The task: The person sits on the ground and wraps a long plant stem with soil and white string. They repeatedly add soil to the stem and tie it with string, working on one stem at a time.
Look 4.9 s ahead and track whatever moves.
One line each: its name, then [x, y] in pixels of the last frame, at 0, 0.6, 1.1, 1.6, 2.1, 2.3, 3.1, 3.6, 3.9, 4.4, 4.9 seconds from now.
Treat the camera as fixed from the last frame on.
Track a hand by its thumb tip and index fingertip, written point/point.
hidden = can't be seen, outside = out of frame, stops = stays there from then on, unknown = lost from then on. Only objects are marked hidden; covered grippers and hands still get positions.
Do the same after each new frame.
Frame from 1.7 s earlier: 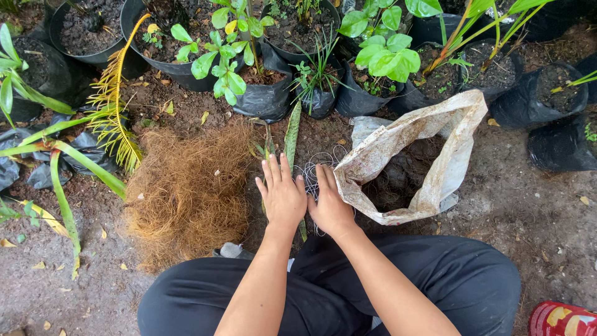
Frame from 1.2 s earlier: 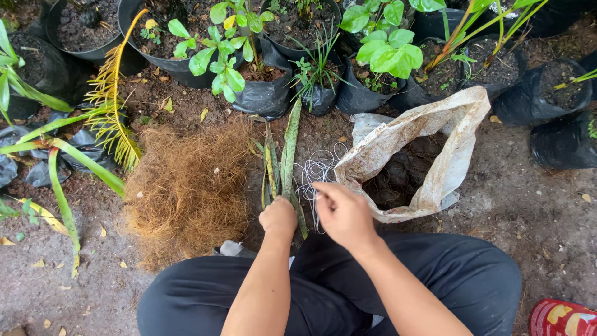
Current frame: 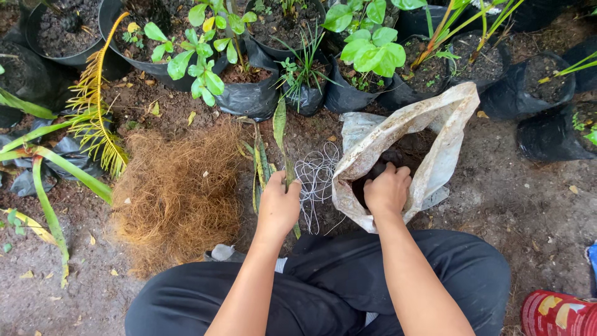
long green snake plant leaf: [284, 154] [282, 154] [306, 151] [307, 155] [298, 149] [295, 148] [297, 148] [282, 147] [284, 133] [276, 135] [258, 139]
clump of dark soil: [381, 168] [399, 166] [322, 193] [317, 201] [312, 193] [312, 192] [312, 190] [304, 176] [302, 175] [293, 168] [274, 162]
left hand: [297, 181]/[292, 177] [287, 196]/[266, 162] [331, 211]/[324, 189] [327, 219]/[315, 208] [320, 207]/[308, 200] [319, 201]/[304, 198] [317, 201]/[307, 192] [301, 187]/[301, 185] [296, 181]/[301, 177] [292, 181]/[296, 178] [275, 176]/[280, 175]
right hand: [369, 181]/[391, 163] [395, 167]/[409, 164] [336, 194]/[329, 179] [332, 203]/[317, 206] [322, 196]/[315, 193] [321, 195]/[318, 191] [327, 187]/[319, 178] [303, 205]/[299, 195] [315, 192]/[315, 188] [343, 185]/[336, 182] [398, 166]/[384, 165]

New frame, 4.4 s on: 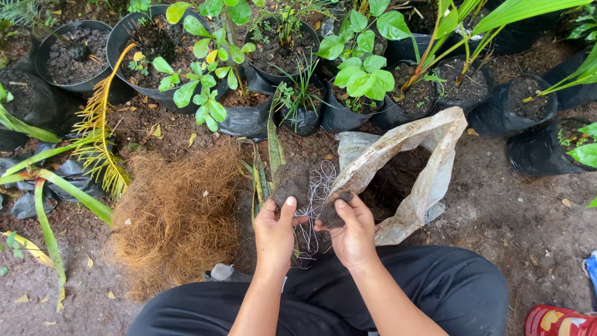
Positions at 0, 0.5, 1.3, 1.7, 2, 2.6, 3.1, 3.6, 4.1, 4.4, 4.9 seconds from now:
long green snake plant leaf: [275, 154] [258, 158] [288, 167] [292, 160] [298, 161] [276, 154] [262, 146] [289, 128] [299, 150] [308, 154] [260, 181]
clump of dark soil: [292, 185] [274, 180] [355, 184] [377, 194] [342, 205] [308, 221] [304, 223] [311, 221] hidden hidden hidden
left hand: [292, 197]/[295, 195] [275, 193]/[280, 192] [290, 201]/[276, 187] [291, 198]/[294, 189] [297, 199]/[302, 185] [292, 204]/[291, 190] [286, 201]/[283, 186] [294, 211]/[294, 179] [296, 200]/[287, 182] [284, 202]/[297, 188] [308, 209]/[298, 226]
right hand: [341, 201]/[334, 197] [393, 181]/[380, 180] [361, 186]/[359, 179] [378, 188]/[385, 185] [340, 203]/[342, 186] [309, 220]/[302, 204] [312, 217]/[299, 202] [299, 225]/[296, 211] [305, 217]/[311, 225] [317, 215]/[305, 201] [359, 208]/[360, 194]

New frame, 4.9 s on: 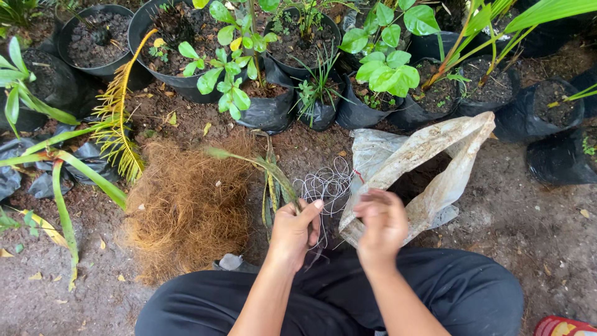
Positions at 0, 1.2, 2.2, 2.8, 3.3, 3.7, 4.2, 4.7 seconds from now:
long green snake plant leaf: [271, 171] [274, 143] [276, 155] [289, 151] [302, 150] [288, 154] [257, 157] [279, 151]
ball of dark soil: hidden hidden hidden [368, 208] [320, 205] [319, 209] [308, 200] [323, 206]
white woven soil sack: [415, 179] [405, 186] [398, 188] [400, 182] stops
left hand: [319, 201]/[308, 218] [317, 194]/[313, 222] [310, 198]/[303, 183] [319, 194]/[319, 189] [323, 203]/[317, 202] [314, 195]/[298, 207] [296, 183]/[299, 189] [315, 192]/[312, 192]
right hand: [372, 203]/[373, 189] [341, 216]/[351, 190] [343, 200]/[352, 183] [371, 201]/[376, 198] [330, 208]/[326, 191] [312, 222]/[327, 207] [322, 214]/[323, 195] [320, 214]/[319, 205]

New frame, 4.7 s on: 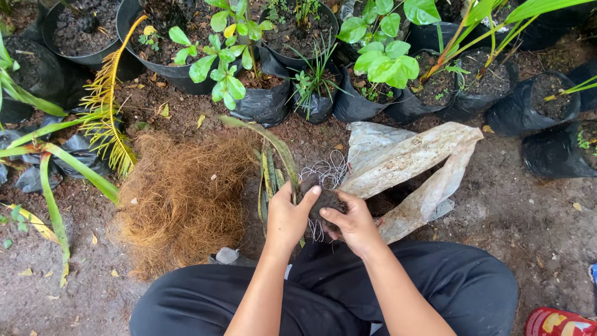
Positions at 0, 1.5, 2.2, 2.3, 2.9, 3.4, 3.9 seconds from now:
long green snake plant leaf: [279, 147] [290, 154] [289, 150] [290, 151] [302, 155] [306, 153] [291, 157]
ball of dark soil: [323, 203] [308, 209] [315, 214] [305, 215] [321, 225] [317, 221] [305, 222]
left hand: [315, 188]/[311, 188] [296, 180]/[318, 186] [314, 190]/[318, 185] [314, 188]/[321, 185] [315, 191]/[308, 172] [310, 187]/[313, 177] [324, 195]/[317, 208]
right hand: [319, 210]/[318, 201] [299, 226]/[317, 186] [327, 208]/[315, 181] [334, 205]/[338, 175] [331, 206]/[322, 219] [329, 213]/[319, 188] [337, 212]/[351, 177]

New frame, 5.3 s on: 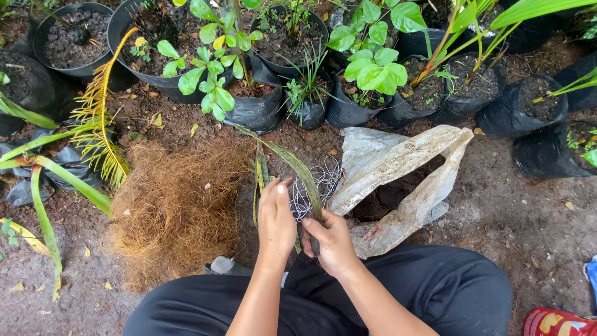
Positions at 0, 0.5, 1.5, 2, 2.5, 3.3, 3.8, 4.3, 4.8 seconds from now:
long green snake plant leaf: [298, 168] [289, 158] [268, 152] [328, 131] [310, 155] [288, 151] [302, 148] [314, 152] [299, 152]
ball of dark soil: [317, 238] [319, 237] [306, 227] [314, 233] [316, 242] [303, 233] [312, 231] [319, 233] [311, 233]
left hand: [279, 188]/[288, 182] [296, 190]/[303, 185] [320, 199]/[317, 223] [308, 204]/[300, 196] [295, 207]/[315, 207] [308, 198]/[312, 218] [302, 201]/[291, 183] [303, 202]/[319, 198] [311, 201]/[322, 210]
right hand: [305, 219]/[305, 224] [314, 214]/[312, 225] [325, 208]/[320, 191] [311, 209]/[300, 199] [310, 213]/[308, 229] [319, 215]/[317, 198] [310, 214]/[311, 193] [326, 202]/[314, 215] [313, 220]/[324, 194]

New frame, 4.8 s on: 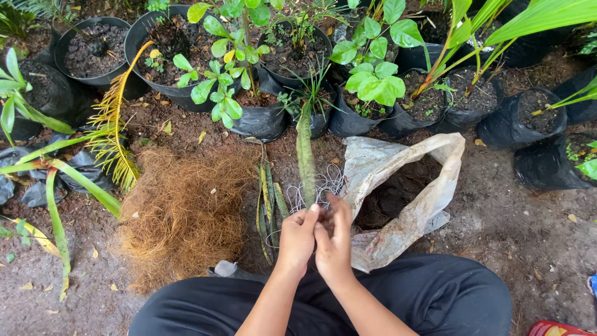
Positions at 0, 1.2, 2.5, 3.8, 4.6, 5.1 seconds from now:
left hand: [316, 207]/[327, 216] [301, 200]/[305, 194] [301, 199]/[317, 218] [318, 208]/[320, 221] [321, 207]/[327, 208] [309, 201]/[309, 227]
right hand: [318, 225]/[328, 200] [328, 211]/[318, 211] [318, 216]/[309, 201] [349, 216]/[353, 191] [347, 211]/[336, 199] [345, 213]/[335, 200]

